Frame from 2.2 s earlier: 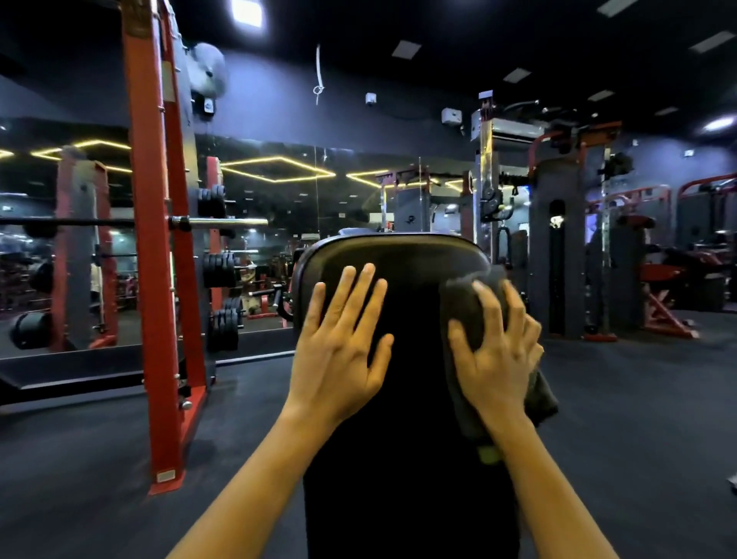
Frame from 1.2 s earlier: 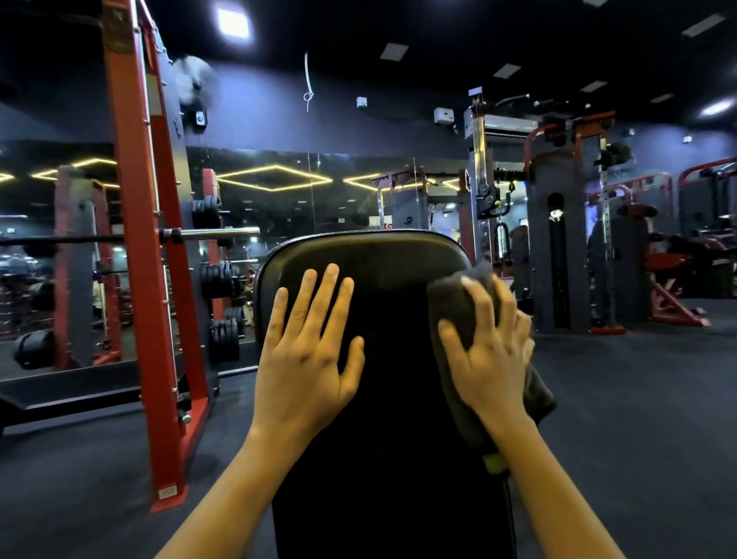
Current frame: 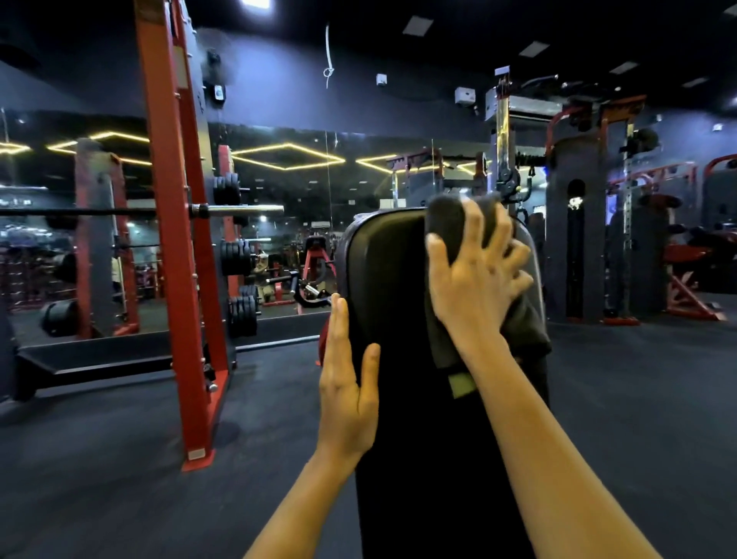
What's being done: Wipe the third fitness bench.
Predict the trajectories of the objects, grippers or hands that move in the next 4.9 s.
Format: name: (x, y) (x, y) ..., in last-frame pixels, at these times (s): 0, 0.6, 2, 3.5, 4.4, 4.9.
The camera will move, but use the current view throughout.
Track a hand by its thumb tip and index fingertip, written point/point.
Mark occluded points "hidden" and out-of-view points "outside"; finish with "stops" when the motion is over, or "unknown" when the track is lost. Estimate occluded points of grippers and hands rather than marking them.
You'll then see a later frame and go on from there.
dark gray cloth with green patch: (478, 288) (411, 314) (445, 395) (552, 374) (572, 444) (549, 505)
left hand: (373, 341)/(341, 295) (367, 401)/(344, 354) (375, 428)/(344, 383) (483, 373)/(474, 319) (485, 369)/(478, 316) (481, 388)/(473, 333)
right hand: (432, 232)/(464, 197) (361, 309)/(377, 255) (398, 401)/(413, 349) (533, 322)/(554, 287) (549, 406)/(577, 365) (510, 471)/(541, 432)

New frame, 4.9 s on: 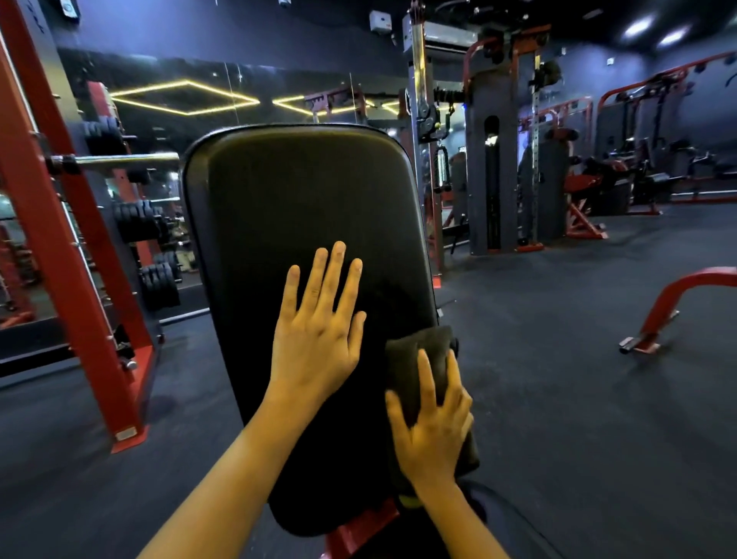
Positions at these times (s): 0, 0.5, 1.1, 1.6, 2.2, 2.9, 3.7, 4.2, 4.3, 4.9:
dark gray cloth with green patch: (426, 403) (401, 431) (396, 406) (342, 401) (283, 392) (380, 463) (308, 306) (292, 234) (338, 252) (347, 223)
left hand: (360, 311)/(350, 259) (309, 419)/(300, 368) (279, 449)/(256, 397) (238, 437)/(230, 392) (183, 466)/(203, 420) (210, 508)/(247, 459) (214, 367)/(210, 329) (233, 310)/(195, 267) (232, 289)/(186, 243) (261, 214)/(230, 156)
right hand: (393, 382)/(422, 343) (366, 423)/(391, 377) (368, 373)/(405, 335) (302, 381)/(338, 330) (237, 404)/(254, 349) (375, 492)/(329, 499) (261, 319)/(262, 270) (242, 239)/(247, 180) (283, 225)/(307, 175) (284, 197)/(306, 151)

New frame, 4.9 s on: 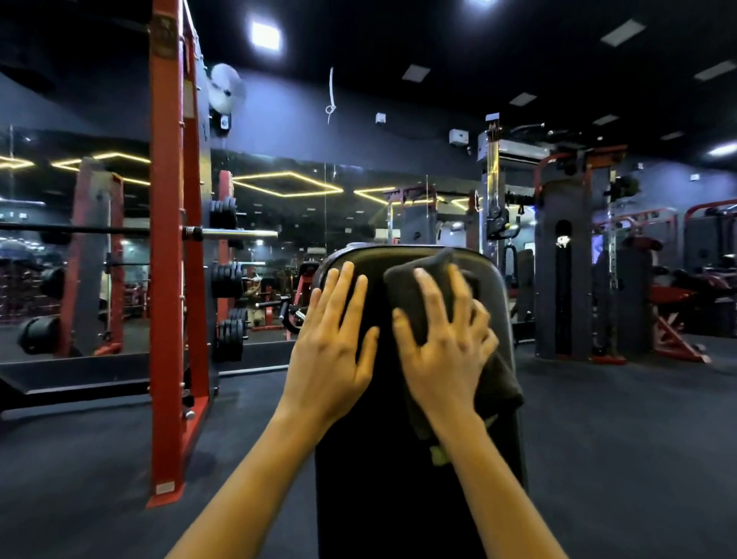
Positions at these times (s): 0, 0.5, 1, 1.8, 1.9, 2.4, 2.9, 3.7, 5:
dark gray cloth with green patch: (447, 340) (487, 348) (498, 392) (455, 417) (438, 446) (406, 511) outside (446, 534) (502, 503)
left hand: (374, 323)/(356, 272) (419, 331)/(401, 279) (420, 331)/(399, 279) (362, 427)/(350, 369) (358, 441)/(345, 383) (341, 522)/(330, 455) outside/(324, 509) (367, 558)/(363, 492) (401, 489)/(405, 434)
right hand: (395, 310)/(417, 272) (442, 308)/(463, 275) (455, 364)/(474, 324) (406, 391)/(434, 349) (389, 456)/(405, 402) (357, 526)/(369, 470) outside (399, 539)/(406, 486) (510, 447)/(547, 433)

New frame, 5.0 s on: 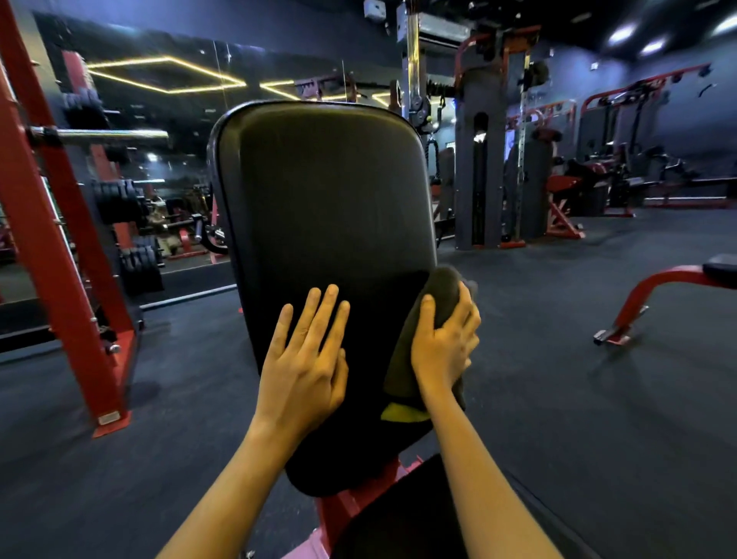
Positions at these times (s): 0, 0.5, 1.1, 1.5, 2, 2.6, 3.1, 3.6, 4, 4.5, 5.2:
dark gray cloth with green patch: (426, 343) (380, 439) (459, 397) (445, 448) outside outside outside outside outside outside outside
left hand: (338, 344)/(338, 299) (301, 414)/(309, 364) (400, 392)/(399, 356) (395, 402)/(396, 371) (444, 463)/(450, 432) (487, 521)/(496, 499) (546, 537)/(562, 509) (566, 556)/(573, 531) (569, 554)/(577, 533) outside outside
right hand: (432, 298)/(462, 283) (387, 393)/(431, 380) (456, 349)/(476, 331) (450, 402)/(476, 372) (577, 511)/(638, 484) outside outside (592, 523)/(630, 553) outside outside outside

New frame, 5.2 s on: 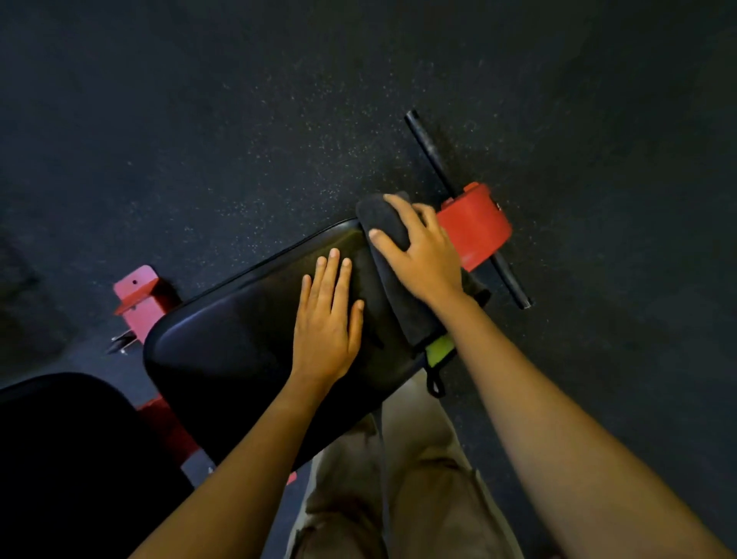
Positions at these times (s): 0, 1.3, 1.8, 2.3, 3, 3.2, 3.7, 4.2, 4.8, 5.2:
dark gray cloth with green patch: (412, 274) (361, 434) (377, 403) (390, 365) (405, 330) (366, 280) (330, 302) (317, 316) (322, 361) (310, 348)
left hand: (358, 295)/(340, 256) (321, 376)/(306, 334) (314, 374)/(298, 335) (309, 363)/(291, 328) (303, 341)/(277, 311) (296, 346)/(268, 319) (274, 393)/(238, 381) (280, 413)/(244, 406) (308, 438)/(270, 430) (324, 448)/(285, 447)
right hand: (372, 229)/(386, 195) (343, 408)/(389, 384) (346, 387)/(377, 352) (353, 386)/(340, 346) (357, 321)/(359, 275) (314, 278)/(309, 224) (289, 324)/(260, 271) (300, 354)/(250, 315) (315, 404)/(257, 389) (277, 383)/(235, 346)

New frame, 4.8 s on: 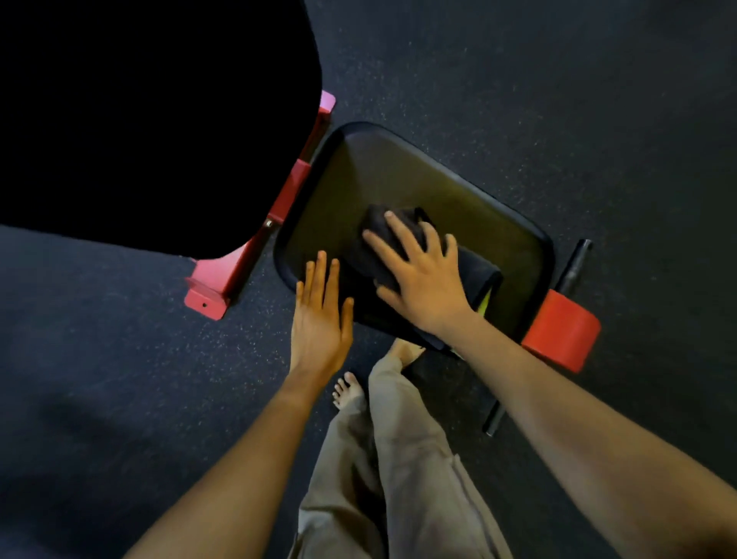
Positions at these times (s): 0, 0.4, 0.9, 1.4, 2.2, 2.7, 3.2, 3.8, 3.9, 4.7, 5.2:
dark gray cloth with green patch: (424, 271) (432, 254) (421, 271) (405, 307) (327, 256) (362, 182) (387, 152) (424, 154) (396, 141) (443, 157) (415, 147)
left hand: (348, 296)/(331, 261) (347, 314)/(326, 281) (319, 326)/(335, 309) (323, 362)/(342, 320) (258, 297)/(263, 288) (318, 254)/(288, 240) (347, 223)/(317, 205) (388, 188)/(352, 169) (388, 187)/(352, 168) (389, 184)/(353, 162) (388, 178)/(353, 163)
right hand: (378, 286)/(372, 230) (386, 244)/(400, 193) (383, 283)/(362, 241) (385, 349)/(352, 331) (292, 290)/(262, 256) (325, 209)/(312, 179) (342, 166)/(328, 133) (380, 127)/(372, 94) (348, 117)/(340, 91) (406, 132)/(404, 107) (376, 120)/(377, 93)

